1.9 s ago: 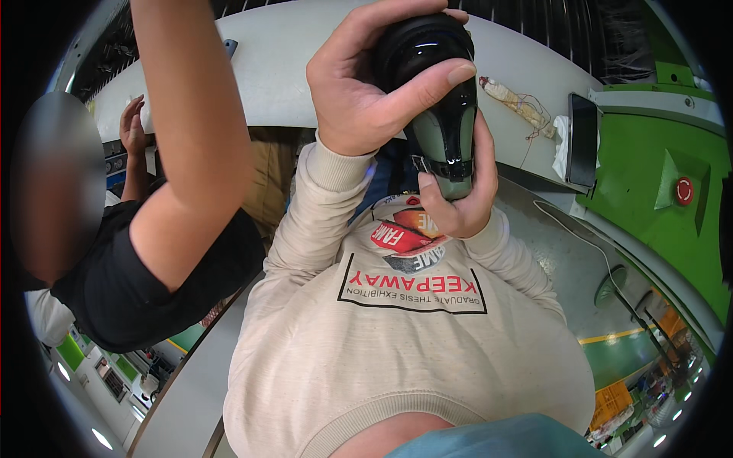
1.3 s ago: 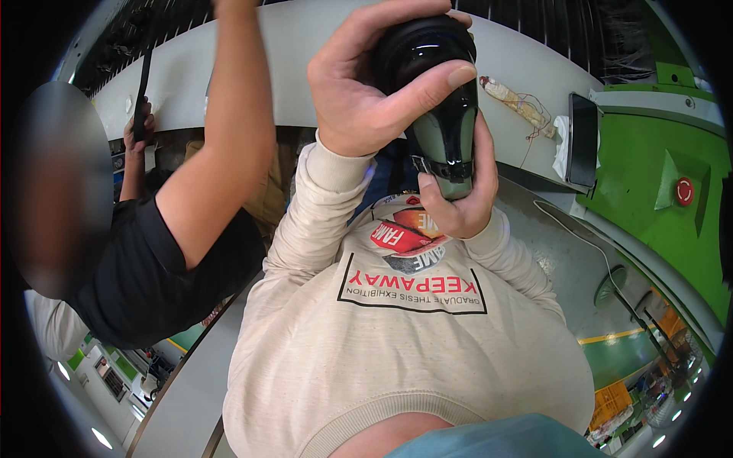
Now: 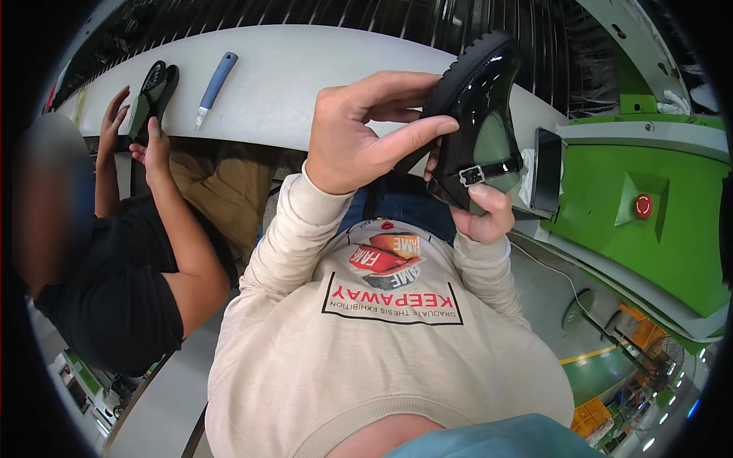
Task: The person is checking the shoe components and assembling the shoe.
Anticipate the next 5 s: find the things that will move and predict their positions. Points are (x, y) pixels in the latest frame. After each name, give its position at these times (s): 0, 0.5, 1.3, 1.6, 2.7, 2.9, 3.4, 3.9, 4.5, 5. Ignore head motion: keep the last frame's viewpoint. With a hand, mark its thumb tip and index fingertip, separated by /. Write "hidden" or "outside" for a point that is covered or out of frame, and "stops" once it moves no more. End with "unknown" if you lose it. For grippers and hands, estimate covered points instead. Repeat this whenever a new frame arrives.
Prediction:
black buckle shoe with sole on green last: (475, 124) (468, 121) (443, 115) (366, 153) (370, 175) (358, 161) (405, 157) (411, 93) (447, 114) (461, 121)
left hand: (439, 123)/(436, 81) (433, 119)/(428, 89) (396, 94)/(396, 71) (309, 87)/(337, 78) (303, 94)/(349, 107) (273, 77)/(335, 89) (336, 60)/(349, 59) (414, 122)/(402, 39) (434, 144)/(424, 84) (448, 153)/(441, 89)
right hand: (480, 192)/(446, 138) (473, 187)/(442, 136) (445, 186)/(464, 107) (388, 221)/(394, 140) (399, 149)/(399, 121) (392, 237)/(390, 140) (421, 226)/(433, 159) (411, 120)/(419, 41) (537, 75)/(444, 35) (514, 86)/(453, 57)

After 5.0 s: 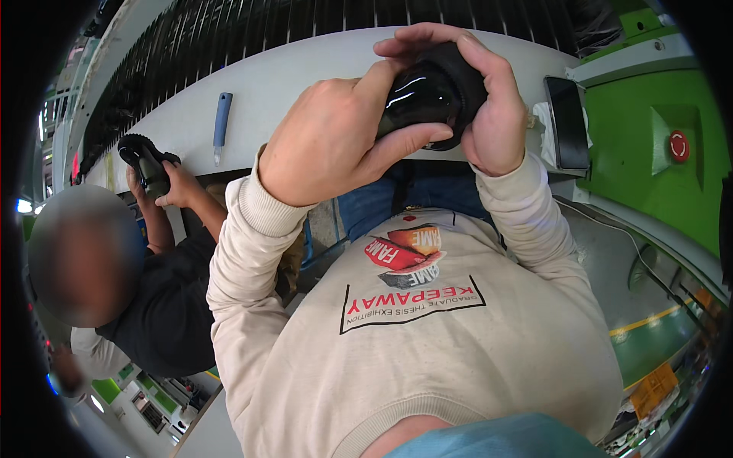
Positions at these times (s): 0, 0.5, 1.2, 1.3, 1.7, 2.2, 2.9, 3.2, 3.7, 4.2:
black buckle shoe with sole on green last: (433, 97) (450, 100) (462, 195) (465, 206) (469, 209) (458, 121) (352, 131) (362, 100) (369, 105) (365, 110)
left hand: (430, 135)/(404, 71) (452, 150)/(418, 79) (475, 234)/(446, 166) (482, 242)/(448, 175) (487, 230)/(458, 179) (477, 143)/(420, 108) (274, 100)/(325, 85) (378, 139)/(320, 81) (388, 140)/(330, 83) (384, 139)/(334, 84)
right hand: (475, 41)/(403, 35) (487, 57)/(420, 45) (558, 105)/(477, 142) (552, 122)/(490, 178) (467, 140)/(492, 171) (512, 54)/(428, 48) (398, 166)/(391, 81) (411, 115)/(394, 83) (409, 121)/(385, 105) (401, 121)/(390, 99)

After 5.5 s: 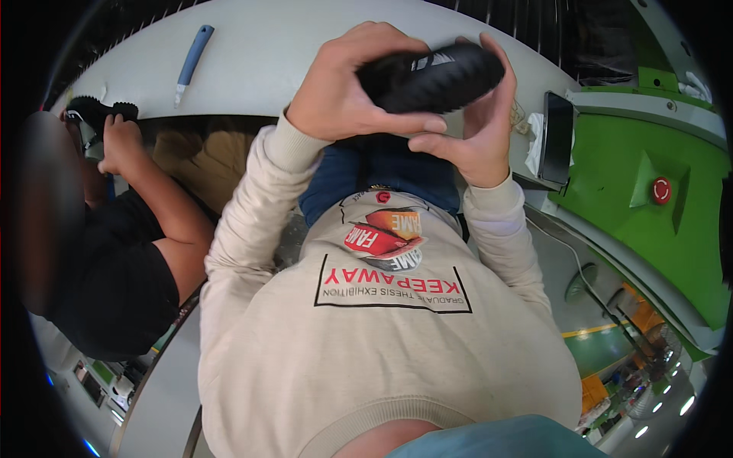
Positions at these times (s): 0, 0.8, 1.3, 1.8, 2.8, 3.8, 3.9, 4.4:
black buckle shoe with sole on green last: (433, 78) (394, 57) (394, 56) (396, 65) hidden hidden hidden hidden
left hand: (423, 123)/(421, 52) (380, 83)/(359, 31) (377, 77)/(358, 28) (371, 83)/(349, 41) outside (518, 52)/(510, 52) (518, 51)/(509, 52) (519, 17)/(504, 27)
right hand: (406, 151)/(488, 38) (409, 96)/(458, 22) (404, 100)/(453, 28) (400, 103)/(446, 32) unknown

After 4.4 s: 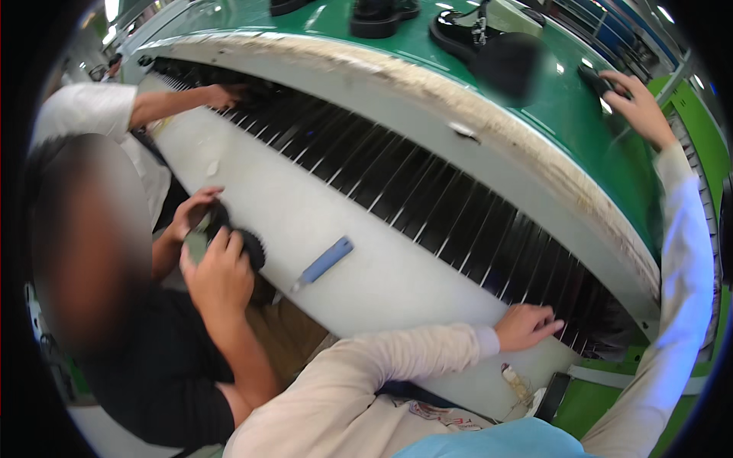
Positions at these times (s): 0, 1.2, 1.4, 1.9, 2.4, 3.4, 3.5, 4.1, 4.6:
black rubber sole: (598, 84) (506, 342) (506, 342) (506, 342) (506, 342) (501, 340) (497, 349) (447, 334) (461, 329)
glossy black shoe upper on green last: hidden hidden hidden hidden hidden (543, 303) (543, 314) (489, 343) (496, 349)
left hand: (557, 325)/(544, 326) (539, 292)/(530, 288) (537, 295)/(528, 291) (536, 302)/(526, 297) (536, 305)/(526, 299) (498, 325)/(506, 308) (492, 338)/(503, 324) (456, 309)/(454, 298) (463, 262)/(463, 247)
right hand: (610, 98)/(601, 77) (566, 160)/(554, 151) (567, 169)/(555, 161) (485, 172)/(474, 170) (408, 181)/(399, 183) (543, 311)/(551, 293) (539, 327)/(553, 306) (495, 324)/(509, 299) (486, 374)/(497, 353)

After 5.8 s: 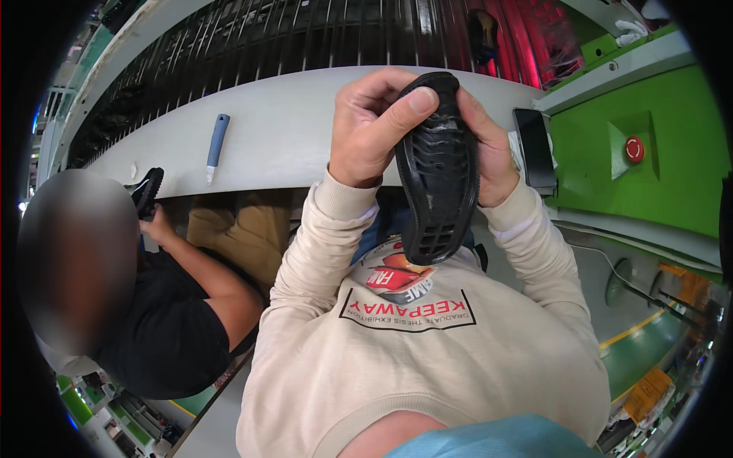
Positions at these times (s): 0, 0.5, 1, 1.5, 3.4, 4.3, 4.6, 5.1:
black rubber sole: (438, 169) (370, 120) (364, 111) (361, 113) hidden (338, 111) stops
glossy black shoe upper on green last: hidden (433, 111) (449, 129) (412, 139) (392, 147) stops
left hand: (422, 93)/(429, 90) (344, 65)/(347, 69) (320, 61)/(333, 56) (327, 72)/(344, 53) unknown
right hand: (454, 90)/(432, 93) (429, 134)/(449, 93) (437, 165)/(470, 115) (405, 193)/(440, 119) (391, 199)/(420, 122) (391, 195)/(419, 117) (388, 194)/(416, 118) unknown

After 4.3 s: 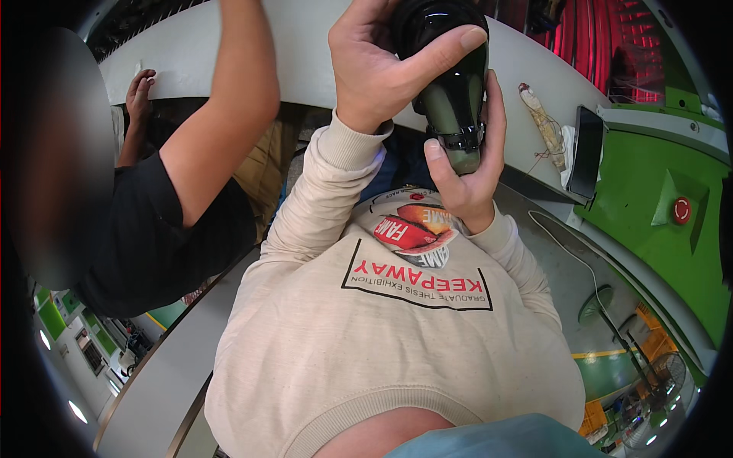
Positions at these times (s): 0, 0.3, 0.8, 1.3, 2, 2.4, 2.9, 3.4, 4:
black rubber sole: (403, 32) (403, 30) (407, 32) (411, 59) (398, 29) stops
left hand: (482, 37)/outside (482, 36)/outside (486, 39)/outside outside (474, 30)/outside stops

